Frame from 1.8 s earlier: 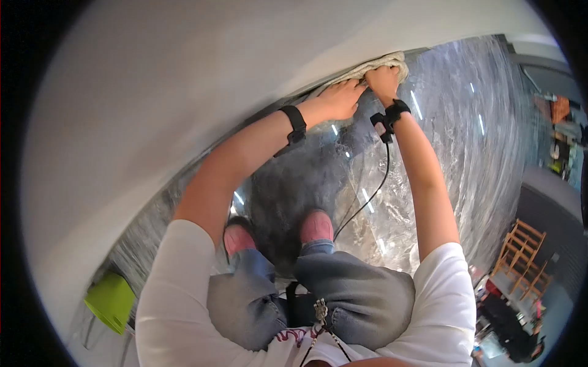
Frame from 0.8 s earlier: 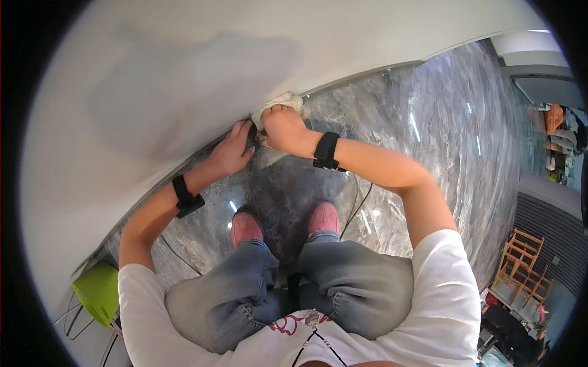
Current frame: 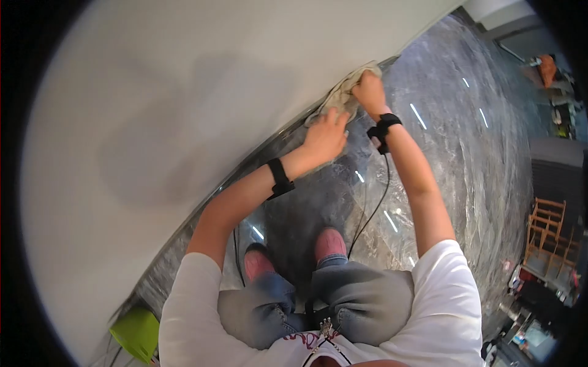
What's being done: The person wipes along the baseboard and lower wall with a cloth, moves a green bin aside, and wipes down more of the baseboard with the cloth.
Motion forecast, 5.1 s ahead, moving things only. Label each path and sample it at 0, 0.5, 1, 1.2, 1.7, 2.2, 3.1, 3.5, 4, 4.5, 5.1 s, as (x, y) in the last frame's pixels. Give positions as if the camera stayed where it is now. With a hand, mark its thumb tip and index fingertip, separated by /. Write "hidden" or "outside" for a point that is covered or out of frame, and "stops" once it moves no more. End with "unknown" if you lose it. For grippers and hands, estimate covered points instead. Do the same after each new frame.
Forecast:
beige cleaning cloth: (343, 93) (293, 108) (145, 225) (163, 185) (140, 231) (232, 169) (242, 155) (266, 141) (313, 98) (373, 67) (328, 81)
left hand: (341, 131)/(342, 109) (292, 151)/(291, 132) (130, 220)/(105, 221) (144, 220)/(135, 216) (104, 260)/(84, 264) (216, 182)/(227, 171) (209, 165)/(227, 148) (250, 146)/(270, 123) (305, 105)/(329, 83) (364, 77)/(381, 58) (297, 108)/(314, 86)
right hand: (359, 84)/(363, 79) (301, 115)/(298, 110) (168, 170)/(124, 183) (195, 196)/(182, 215) (169, 131)/(132, 159) (256, 150)/(237, 159) (283, 137)/(285, 105) (284, 117)/(262, 119) (346, 69)/(320, 63) (409, 39)/(390, 31) (372, 42)/(343, 25)

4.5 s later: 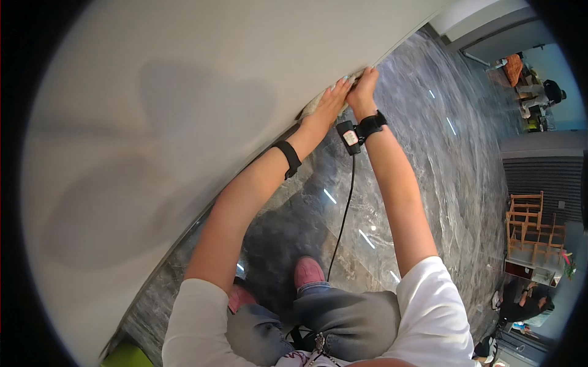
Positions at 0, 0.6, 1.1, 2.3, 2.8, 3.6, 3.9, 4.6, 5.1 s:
beige cleaning cloth: (338, 95) (295, 116) (200, 229) (155, 268) (136, 270) (198, 215) (184, 196) (202, 208) (190, 250)
left hand: (330, 106)/(347, 85) (265, 144)/(280, 121) (238, 285)/(239, 266) (165, 286)/(158, 275) (150, 282)/(137, 272) (211, 238)/(204, 230) (203, 236)/(191, 217) (211, 236)/(209, 227) (200, 270)/(197, 258)
right hand: (374, 63)/(355, 56) (337, 74)/(308, 57) (191, 223)/(204, 190) (170, 280)/(163, 276) (155, 284)/(142, 282) (219, 206)/(216, 204) (208, 176)/(198, 169) (231, 206)/(215, 202) (218, 243)/(195, 244)

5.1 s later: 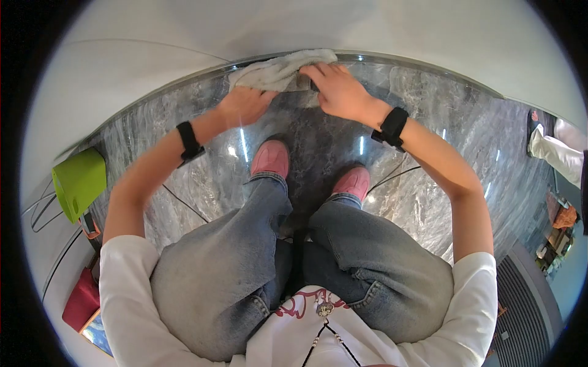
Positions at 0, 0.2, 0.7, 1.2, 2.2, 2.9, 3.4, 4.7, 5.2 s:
beige cleaning cloth: (280, 72) (282, 63) (365, 58) (362, 59) (364, 65) (422, 56) hidden (178, 23) (110, 68)
left hand: (265, 101)/(275, 88) (276, 79)/(290, 67) (363, 81)/(384, 72) (344, 87)/(374, 74) (352, 86)/(338, 70) (376, 35)/(370, 26) unknown
right hand: (324, 89)/(302, 69) (339, 81)/(322, 64) (371, 97)/(363, 81) (375, 73)/(384, 55) (422, 49)/(399, 50) (503, 67)/(489, 51) unknown

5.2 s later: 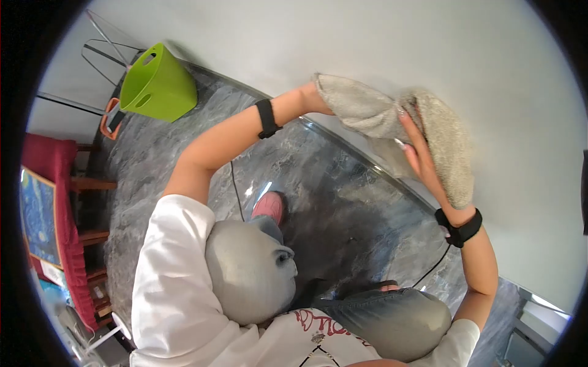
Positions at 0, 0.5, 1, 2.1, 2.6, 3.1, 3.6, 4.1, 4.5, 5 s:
beige cleaning cloth: (404, 124) (303, 94) (370, 117) (421, 153) (389, 137) (343, 124) (324, 122) (364, 153) (373, 165) (321, 130)
left hand: (362, 109)/(381, 101) (291, 94)/(292, 81) (358, 123)/(368, 115) (380, 153)/(393, 141) (359, 137)/(366, 115) (321, 126)/(327, 116) (301, 120)/(305, 113) (341, 147)/(349, 136) (349, 160)/(359, 149) (298, 121)/(304, 114)
right hand: (411, 141)/(403, 110) (293, 103)/(281, 79) (371, 137)/(375, 112) (454, 144)/(496, 151) (400, 127)/(447, 130) (341, 117)/(346, 103) (317, 119)/(310, 102) (371, 161)/(373, 154) (384, 169)/(388, 158) (324, 138)/(325, 123)

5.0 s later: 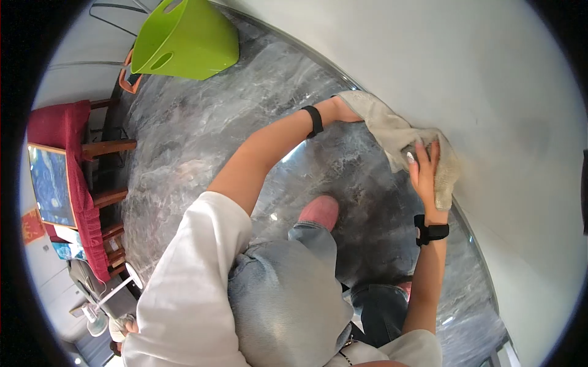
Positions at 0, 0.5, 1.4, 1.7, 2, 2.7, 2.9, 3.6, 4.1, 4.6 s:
beige cleaning cloth: (404, 139) (382, 119) (468, 139) (425, 133) (426, 141) (432, 149) (431, 150) (427, 148) stops
left hand: (375, 114)/(383, 105) (348, 108)/(359, 91) (419, 138)/(443, 112) (390, 125)/(403, 104) (380, 176)/(387, 157) unknown
right hand: (410, 158)/(416, 139) (394, 140)/(395, 119) (479, 160)/(533, 183) (416, 137)/(428, 121) (417, 141)/(421, 121) (418, 138)/(425, 119) stops

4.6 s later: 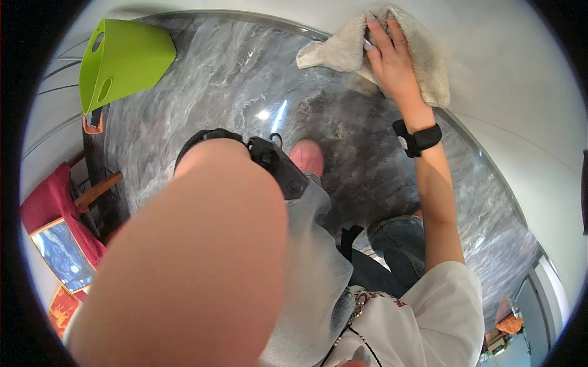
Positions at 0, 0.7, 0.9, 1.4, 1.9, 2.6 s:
beige cleaning cloth: (381, 53) (392, 61) (393, 54) (375, 47) (325, 24) (563, 127)
left hand: outside outside outside outside (145, 355)/(215, 327) (488, 94)/(512, 52)
right hand: (369, 44)/(367, 20) (366, 48)/(362, 19) (363, 50)/(358, 22) (361, 43)/(360, 17) (305, 30)/(287, 5) unknown

